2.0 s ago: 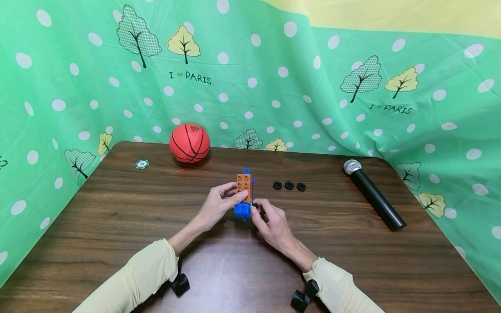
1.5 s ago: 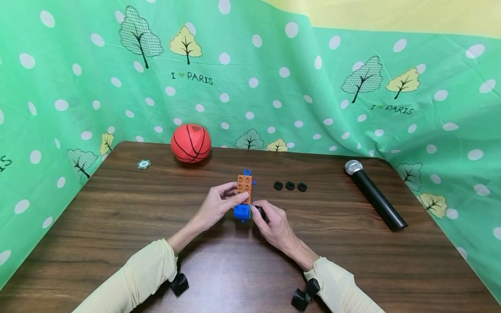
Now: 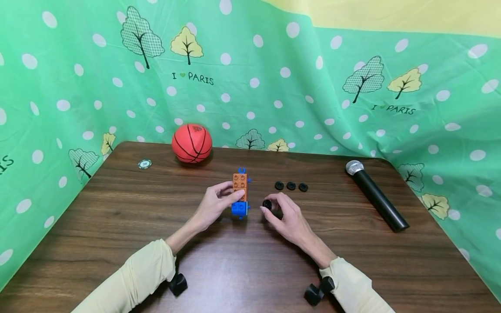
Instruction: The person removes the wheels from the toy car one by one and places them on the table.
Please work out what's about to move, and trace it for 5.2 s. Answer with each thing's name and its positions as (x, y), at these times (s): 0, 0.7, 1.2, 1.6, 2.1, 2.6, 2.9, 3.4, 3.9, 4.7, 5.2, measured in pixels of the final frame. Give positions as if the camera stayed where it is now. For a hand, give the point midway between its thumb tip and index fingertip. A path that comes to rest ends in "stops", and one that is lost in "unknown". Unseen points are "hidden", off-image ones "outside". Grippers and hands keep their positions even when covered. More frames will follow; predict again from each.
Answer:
orange and blue toy car: (240, 194) (240, 195) (240, 195) (239, 196) (238, 196) (239, 195) (239, 195) (238, 196) (239, 197) (248, 214) (245, 223)
small black toy wheel: (267, 205) (288, 200) (303, 197) (313, 193) (317, 189) stops
left hand: (249, 189) (250, 191) (250, 191) (248, 191) (248, 192) (249, 191) (249, 192) (249, 192) (250, 193) (260, 208) (258, 223)
right hand: (272, 206) (293, 201) (308, 197) (319, 193) (324, 189) (323, 188) (323, 188) (322, 187) (326, 186) (275, 209) (266, 223)

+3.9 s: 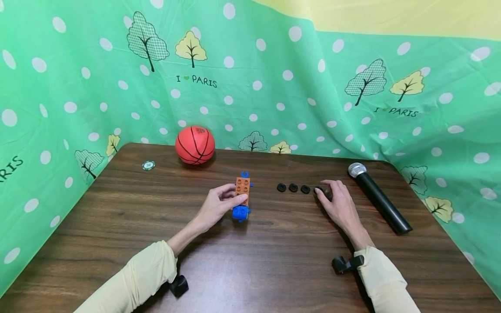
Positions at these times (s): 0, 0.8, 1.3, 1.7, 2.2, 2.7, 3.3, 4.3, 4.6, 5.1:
orange and blue toy car: (242, 198) (250, 215) (247, 224) (251, 214) (252, 214) (250, 212) (244, 202) (241, 196) stops
left hand: (252, 194) (263, 210) (261, 224) (254, 214) (245, 214) (243, 212) (240, 202) (237, 195) stops
right hand: (328, 188) (277, 210) (268, 224) (274, 217) (275, 217) (272, 216) (266, 205) (260, 199) stops

